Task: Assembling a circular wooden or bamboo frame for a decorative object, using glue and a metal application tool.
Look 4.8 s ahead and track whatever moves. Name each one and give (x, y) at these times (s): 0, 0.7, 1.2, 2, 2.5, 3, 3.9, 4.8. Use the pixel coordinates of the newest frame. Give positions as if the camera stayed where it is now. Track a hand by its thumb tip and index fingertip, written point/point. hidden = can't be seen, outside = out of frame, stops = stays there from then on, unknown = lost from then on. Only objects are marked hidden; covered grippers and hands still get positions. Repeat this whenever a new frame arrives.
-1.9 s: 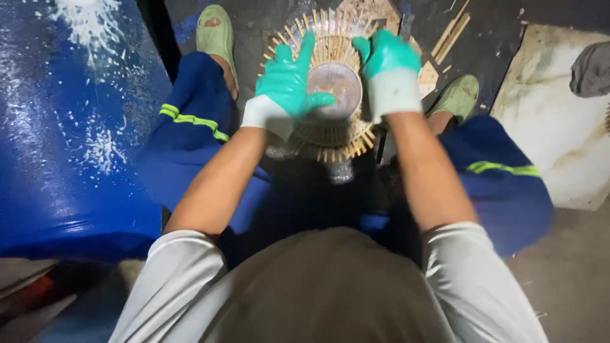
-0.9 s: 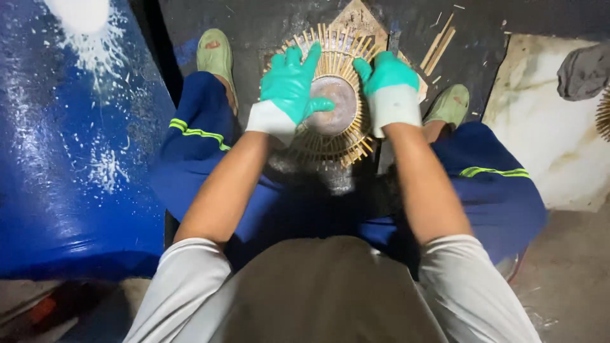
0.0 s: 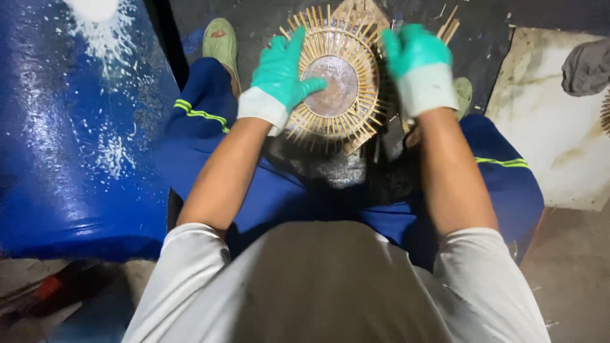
left hand: (319, 85)/(296, 28) (315, 95)/(294, 35) (311, 91)/(299, 30) (319, 91)/(300, 21) (317, 68)/(298, 13) (319, 89)/(302, 25) (305, 91)/(287, 32) (316, 96)/(298, 28)
right hand: (391, 36)/(400, 40) (352, 23)/(373, 25) (345, 21)/(368, 24) (351, 20)/(372, 32) (373, 31)/(392, 45) (343, 24)/(370, 34) (382, 13)/(396, 35) (369, 54)/(387, 70)

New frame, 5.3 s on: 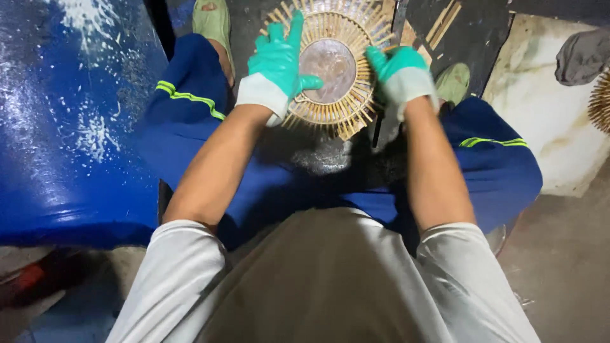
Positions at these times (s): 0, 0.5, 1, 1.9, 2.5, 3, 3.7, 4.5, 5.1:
round bamboo spoke frame: (327, 70) (328, 72) (328, 79) (327, 82) (330, 75) (331, 68) (348, 81) (387, 93) (332, 85)
left hand: (315, 93)/(294, 17) (304, 90)/(278, 22) (262, 68)/(253, 58) (280, 75)/(259, 54) (280, 73)/(248, 48) (280, 77)/(246, 52) (291, 62)/(304, 69) (380, 91)/(380, 84) (340, 111)/(343, 60)
right hand: (374, 45)/(391, 64) (387, 34)/(402, 51) (380, 94)/(386, 116) (390, 55)/(407, 74) (374, 86)/(401, 78) (390, 71)/(397, 75) (384, 59)/(385, 73) (423, 77)/(409, 74) (372, 117)/(372, 120)

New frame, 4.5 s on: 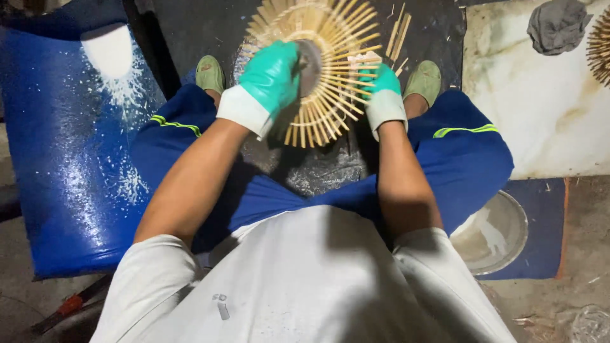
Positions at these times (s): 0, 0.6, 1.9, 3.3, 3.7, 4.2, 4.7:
round bamboo spoke frame: (310, 69) (278, 82) (269, 80) stops
long dark metal bar: (346, 82) (348, 85) (360, 94) (357, 143) (359, 138) stops
left hand: (302, 68)/(300, 62) (291, 102)/(282, 60) (285, 101)/(286, 64) (286, 99)/(289, 58) (285, 101)/(281, 51) (282, 90)/(288, 55) (281, 93)/(286, 57)
right hand: (373, 66)/(363, 68) (341, 113)/(344, 117) (362, 87)/(348, 91) (357, 129)/(345, 134) (359, 127)/(349, 133) stops

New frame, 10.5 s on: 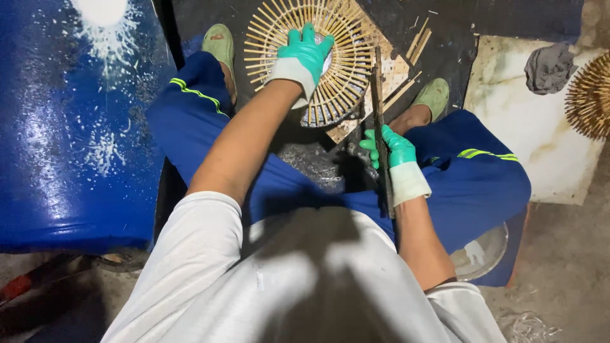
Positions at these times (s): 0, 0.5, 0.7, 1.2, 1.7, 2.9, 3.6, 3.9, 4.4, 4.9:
left hand: (315, 72)/(332, 39) (318, 78)/(328, 31) (315, 82)/(328, 32) (320, 78)/(335, 39) (328, 74)/(338, 48) (325, 82)/(337, 46) (322, 79)/(337, 37) (326, 78)/(339, 40) stops

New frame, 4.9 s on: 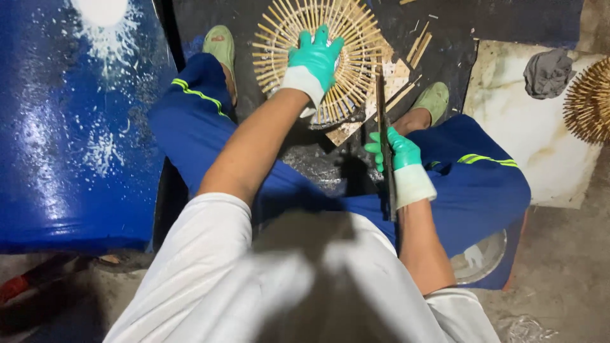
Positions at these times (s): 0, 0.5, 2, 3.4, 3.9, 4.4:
left hand: (327, 75)/(338, 39) (324, 79)/(337, 37) (327, 82)/(341, 40) (324, 84)/(333, 42) (316, 84)/(329, 45) (314, 78)/(330, 53)

